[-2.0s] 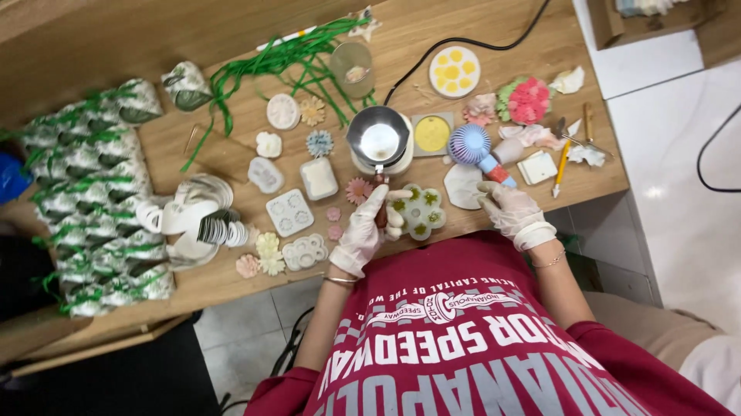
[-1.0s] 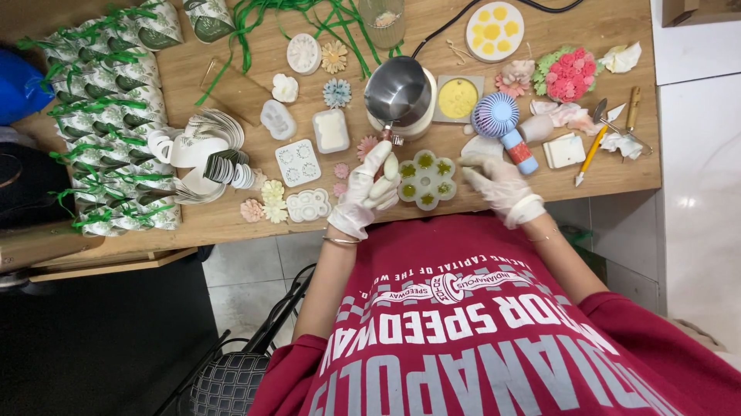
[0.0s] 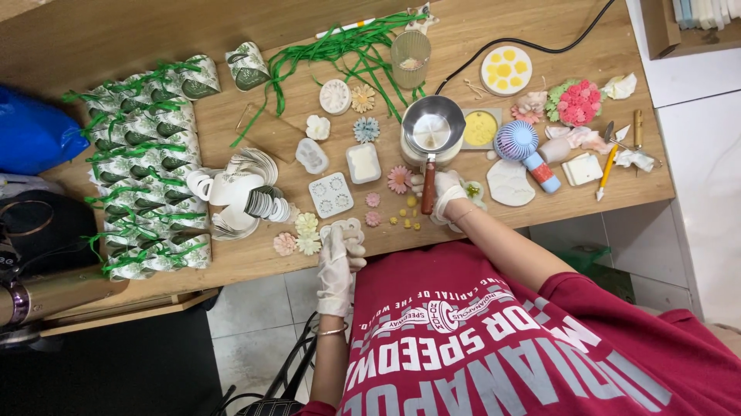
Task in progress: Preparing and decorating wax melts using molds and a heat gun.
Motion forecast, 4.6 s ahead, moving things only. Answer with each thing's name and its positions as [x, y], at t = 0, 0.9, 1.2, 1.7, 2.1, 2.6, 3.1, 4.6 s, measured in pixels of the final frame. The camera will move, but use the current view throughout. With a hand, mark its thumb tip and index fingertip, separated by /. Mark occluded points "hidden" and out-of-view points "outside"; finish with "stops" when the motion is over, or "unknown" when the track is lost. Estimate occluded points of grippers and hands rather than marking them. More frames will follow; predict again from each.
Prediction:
left hand: [334, 230]/[355, 235] [302, 244]/[315, 248] [305, 247]/[315, 245] [302, 266]/[315, 267] [302, 273]/[314, 275] [298, 277]/[312, 278] [317, 260]/[325, 257] [478, 223]/[481, 208]
right hand: [430, 166]/[422, 171] [427, 159]/[421, 162] [431, 153]/[422, 156] [456, 158]/[447, 163] [430, 151]/[429, 149] [425, 150]/[422, 153] [418, 150]/[415, 165] [683, 268]/[687, 283]

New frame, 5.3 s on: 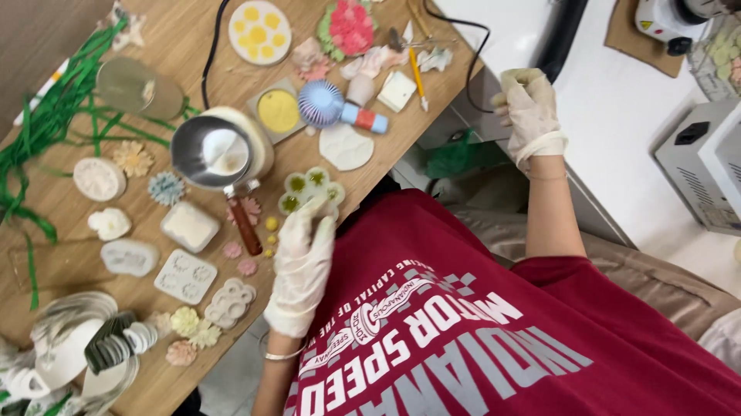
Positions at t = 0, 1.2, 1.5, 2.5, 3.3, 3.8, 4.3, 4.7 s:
black heat gun with red nozzle: [560, 31] [438, 29] [367, 60] [220, 76] stops
left hand: [328, 221]/[320, 198] outside [348, 61]/[354, 44] [242, 204]/[253, 203] [222, 207]/[243, 212] [223, 210]/[242, 211] [217, 212]/[243, 220] [217, 211]/[243, 218]
right hand: [508, 73]/[505, 77] [542, 19]/outside [480, 12]/[422, 1] [166, 64]/[162, 45] [176, 52]/[175, 41] [175, 52]/[172, 43] [174, 51]/[170, 45] [170, 48]/[166, 41]

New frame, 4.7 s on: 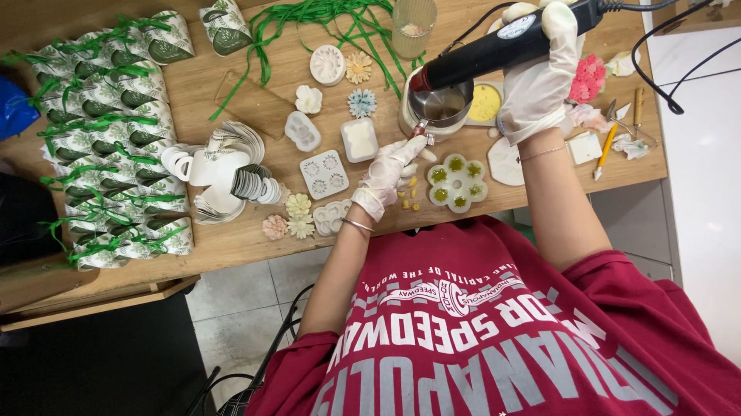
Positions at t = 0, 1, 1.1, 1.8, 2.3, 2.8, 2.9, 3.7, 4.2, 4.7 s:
black heat gun with red nozzle: [502, 50] [505, 48] [505, 51] [515, 49] [516, 47] [517, 44] [519, 44] [530, 62] [527, 61] [512, 42]
left hand: [419, 139]/[429, 157] [420, 138]/[431, 158] [420, 139]/[431, 158] [430, 143]/[434, 160] [441, 136]/[443, 150] [435, 124]/[436, 142] [434, 123]/[435, 140] [438, 141]/[430, 117] [434, 148]/[427, 121] [428, 111]/[424, 105]
right hand: [557, 13]/[551, 6] [557, 11]/[550, 3] [559, 12]/[551, 4] [564, 20]/[563, 1] [544, 28]/[560, 4] [541, 26]/[554, 9] [538, 27]/[549, 18] [560, 29]/[563, 16] [551, 30]/[551, 25] [532, 27]/[525, 17]

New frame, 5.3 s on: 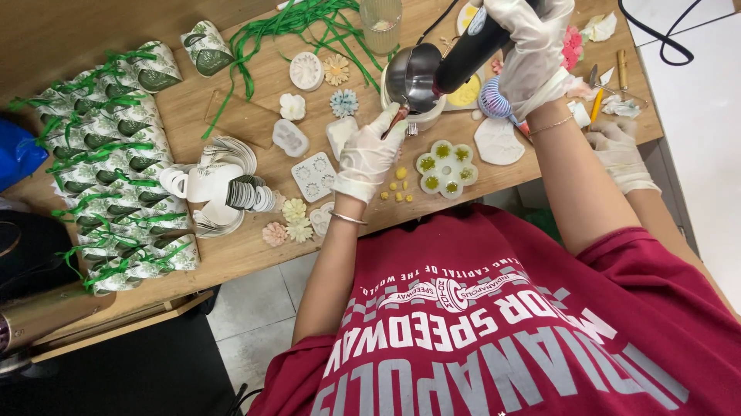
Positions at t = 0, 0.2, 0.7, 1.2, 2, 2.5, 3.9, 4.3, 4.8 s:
small steel saucepan with wooden handle: [415, 79] [415, 78] [415, 84] [416, 86] [420, 87] [416, 89] [424, 90] [433, 90] [444, 93]
black heat gun with red nozzle: [479, 40] [480, 43] [477, 47] [477, 54] [477, 59] [470, 57] [466, 37] [473, 31] [513, 26]
left hand: [405, 123]/[399, 107] [402, 135]/[395, 120] [404, 144]/[393, 130] [406, 149]/[397, 135] [412, 151]/[403, 141] [409, 148]/[405, 141] [429, 150]/[435, 144] [436, 140]/[439, 147] [443, 139]/[446, 144]
right hand: [496, 1]/[494, 4] [498, 3]/[491, 9] [496, 4]/[486, 11] [494, 14]/[493, 8] [498, 17]/[502, 8] [493, 13]/[487, 14] outside outside outside

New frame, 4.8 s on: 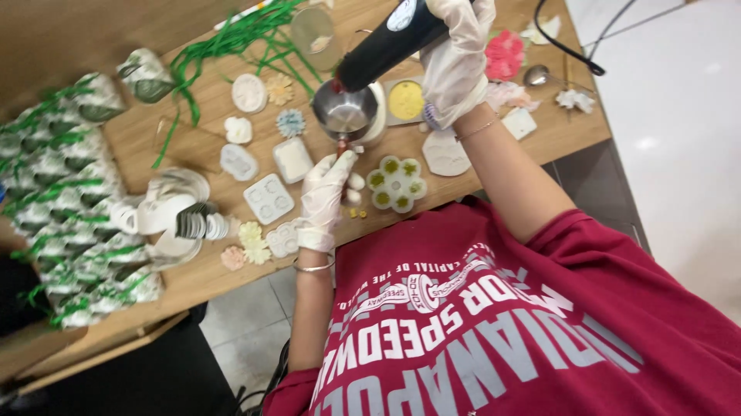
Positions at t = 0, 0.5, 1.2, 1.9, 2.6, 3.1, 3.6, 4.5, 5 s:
small steel saucepan with wooden handle: [345, 110] [347, 100] [344, 100] [348, 90] [325, 103] [327, 103] [328, 100] [322, 103] [338, 105]
black heat gun with red nozzle: [394, 40] [527, 60] [631, 75] [621, 52] stops
crumpled white tissue: [574, 101] [574, 101] [574, 101] [574, 85] [321, 75] [316, 125] [305, 114] [345, 95] [347, 96]
left hand: [349, 155]/[357, 159] [348, 158]/[357, 163] [353, 153]/[361, 159] [361, 147]/[370, 159] [334, 148]/[355, 165] [341, 160]/[355, 159] [340, 156]/[354, 161] [338, 158]/[337, 154] [351, 163]/[339, 169]

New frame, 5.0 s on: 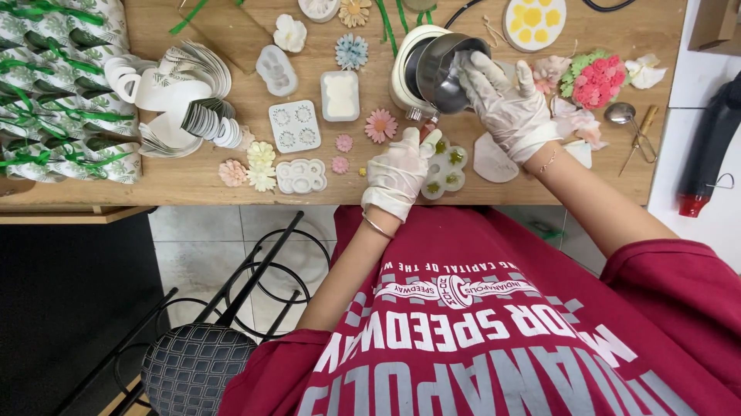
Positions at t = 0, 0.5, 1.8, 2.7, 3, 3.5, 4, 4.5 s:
small steel saucepan with wooden handle: [452, 73] [452, 70] [440, 60] [447, 66] stops
crumpled white tissue: [462, 66] [457, 49] [439, 81] [474, 60] [464, 51] hidden hidden hidden
left hand: [431, 141]/[412, 140] [438, 119]/[418, 132] [417, 121]/[413, 134] [428, 118]/[411, 135] [428, 122]/[408, 137] stops
right hand: [485, 99]/[465, 72] [484, 78]/[460, 43] [430, 83]/[438, 79] [476, 57]/[489, 41] [463, 50]/[469, 48] [437, 59]/[440, 55] [431, 49]/[436, 46] [449, 63]/[452, 58]

